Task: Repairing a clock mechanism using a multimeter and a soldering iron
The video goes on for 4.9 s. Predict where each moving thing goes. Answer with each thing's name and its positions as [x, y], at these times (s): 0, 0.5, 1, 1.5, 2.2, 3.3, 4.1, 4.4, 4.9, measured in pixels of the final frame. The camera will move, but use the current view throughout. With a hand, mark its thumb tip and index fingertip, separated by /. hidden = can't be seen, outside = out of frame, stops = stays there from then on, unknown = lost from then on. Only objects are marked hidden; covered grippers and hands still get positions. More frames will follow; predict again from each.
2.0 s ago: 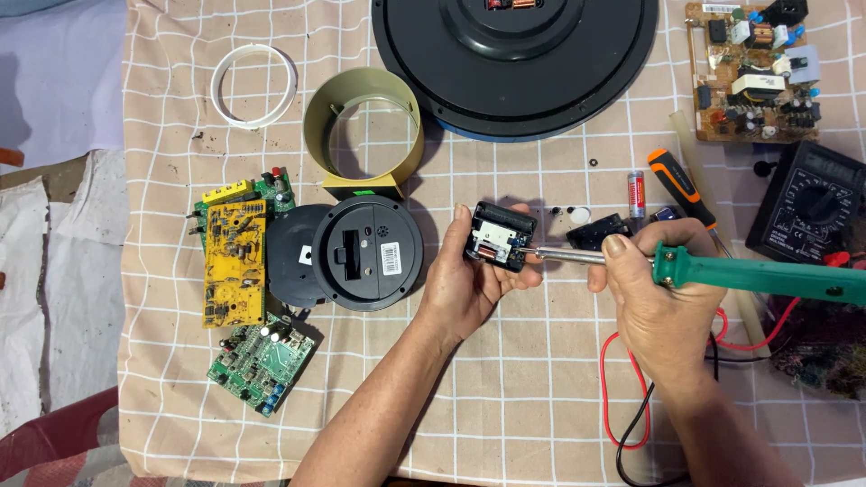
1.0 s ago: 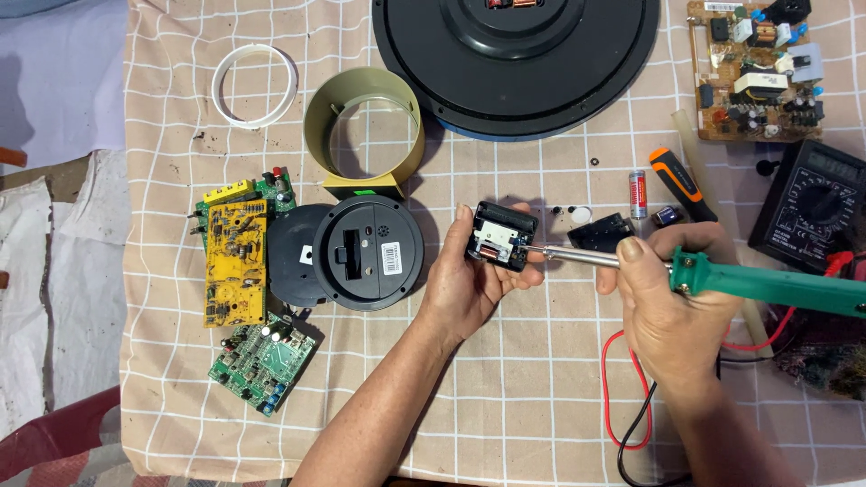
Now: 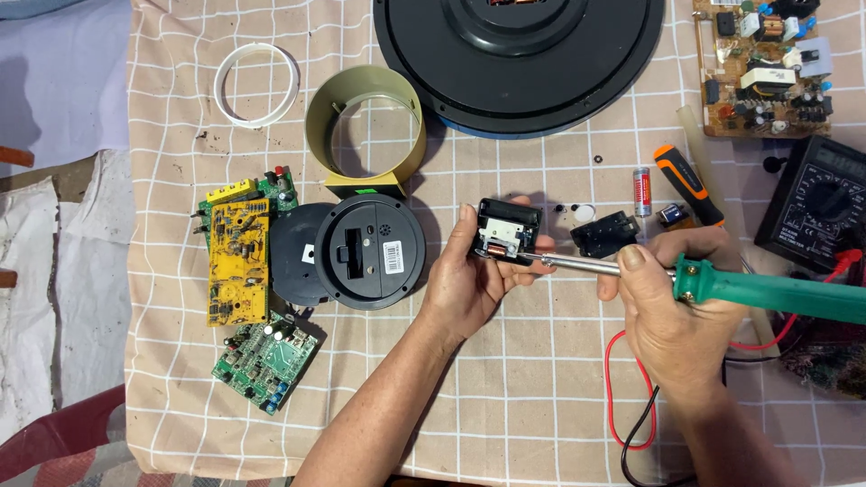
green-handled soldering iron: [740, 288] [734, 290] [729, 295] [723, 294] [721, 293] [728, 290] [741, 286] stops
right hand: [630, 252]/[664, 260] [623, 252]/[658, 264] [619, 252]/[657, 266] [614, 251]/[652, 267] [612, 251]/[649, 267] [620, 246]/[656, 262] [636, 241]/[673, 256] stops

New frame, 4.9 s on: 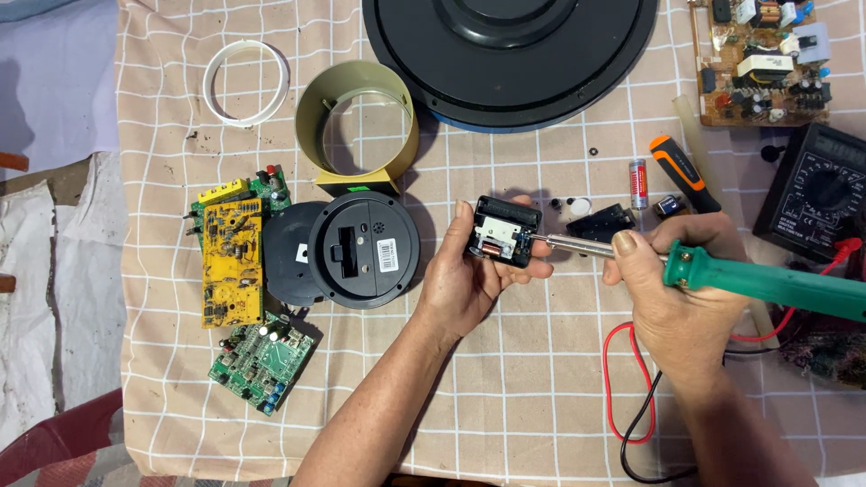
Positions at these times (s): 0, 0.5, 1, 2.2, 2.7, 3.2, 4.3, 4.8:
green-handled soldering iron: [733, 276] [740, 279] [733, 277] [750, 281] outside outside outside [861, 117]
right hand: [627, 233]/[665, 250] [631, 236]/[670, 251] [628, 235]/[664, 253] [620, 234]/[652, 250] outside [811, 73]/[858, 58] outside/[823, 79] [826, 68]/[819, 82]

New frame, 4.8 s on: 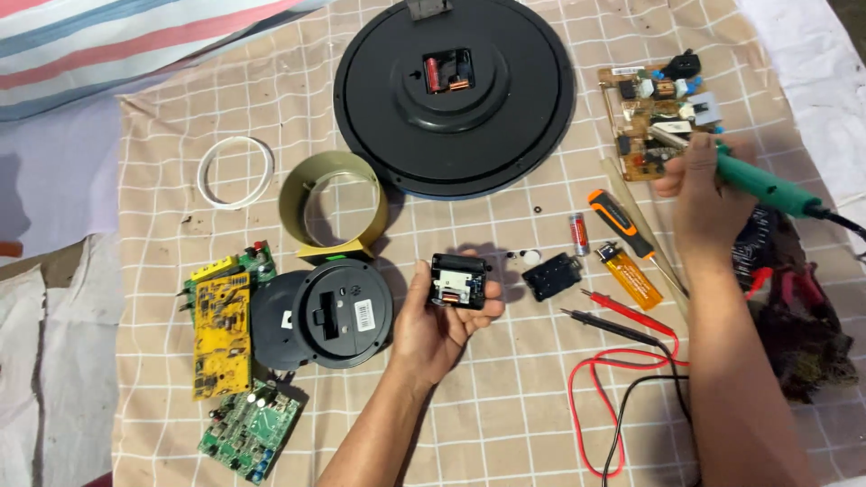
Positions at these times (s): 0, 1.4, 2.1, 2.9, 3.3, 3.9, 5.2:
green-handled soldering iron: [737, 172] [811, 177] [787, 176] [761, 166] [758, 166] [751, 164] [725, 155]
right hand: [702, 137]/[702, 146] [782, 142]/[760, 170] [770, 142]/[750, 163] [745, 141]/[717, 177] [747, 140]/[722, 161] [745, 146]/[723, 158] [749, 144]/[721, 186]

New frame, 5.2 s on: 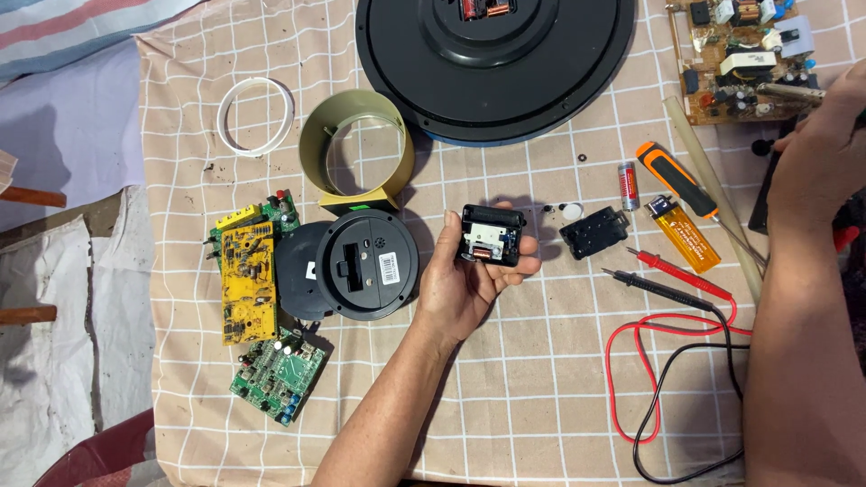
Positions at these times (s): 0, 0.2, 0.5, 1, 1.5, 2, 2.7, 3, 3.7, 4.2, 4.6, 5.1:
green-handled soldering iron: [820, 96] [841, 85] [819, 170] [717, 271] [711, 260] [706, 256] [710, 256] [706, 255] stops
right hand: [855, 80]/[808, 134] outside/[818, 132] [782, 126]/[754, 151] [651, 238]/[625, 239] [644, 228]/[618, 234] [641, 224]/[616, 230] [643, 224]/[616, 230] [640, 223]/[616, 231] [640, 227]/[615, 231] [635, 225]/[612, 229] [639, 231]/[615, 232] [631, 228]/[607, 233]

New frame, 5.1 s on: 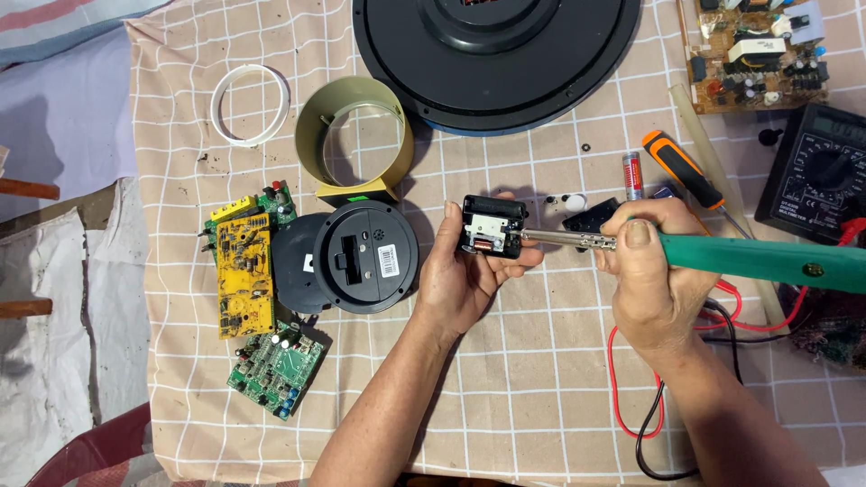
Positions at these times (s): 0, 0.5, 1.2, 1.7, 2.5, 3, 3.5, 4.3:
green-handled soldering iron: [710, 254] [720, 260] [712, 257] [707, 256] [704, 259] [766, 263] outside outside
right hand: [638, 223]/[612, 228] [646, 232]/[619, 241] [637, 230]/[611, 240] [633, 232]/[607, 236] [630, 237]/[604, 238] [680, 222]/[640, 228] outside outside

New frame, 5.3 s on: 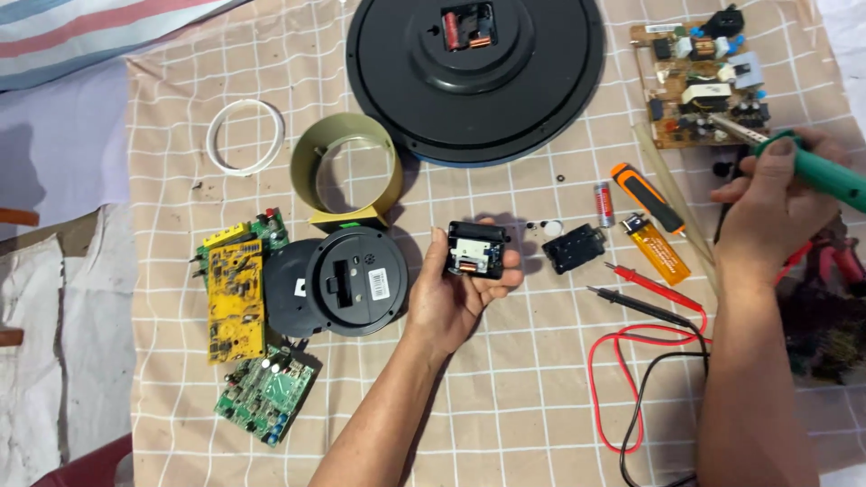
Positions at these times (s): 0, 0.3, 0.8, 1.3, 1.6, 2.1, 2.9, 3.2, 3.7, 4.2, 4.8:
green-handled soldering iron: [805, 165] [788, 178] [692, 247] [664, 245] [660, 246] [657, 245] [657, 242] [668, 239] [865, 186] [842, 164] [776, 147]
right hand: [785, 145]/[786, 143] [810, 186]/[775, 184] [662, 237]/[645, 230] [635, 236]/[617, 231] [633, 237]/[614, 230] [628, 234]/[611, 230] [627, 233]/[612, 230] [629, 236]/[613, 230] [842, 160]/[814, 170] [825, 137]/[802, 149] [790, 143]/[750, 179]

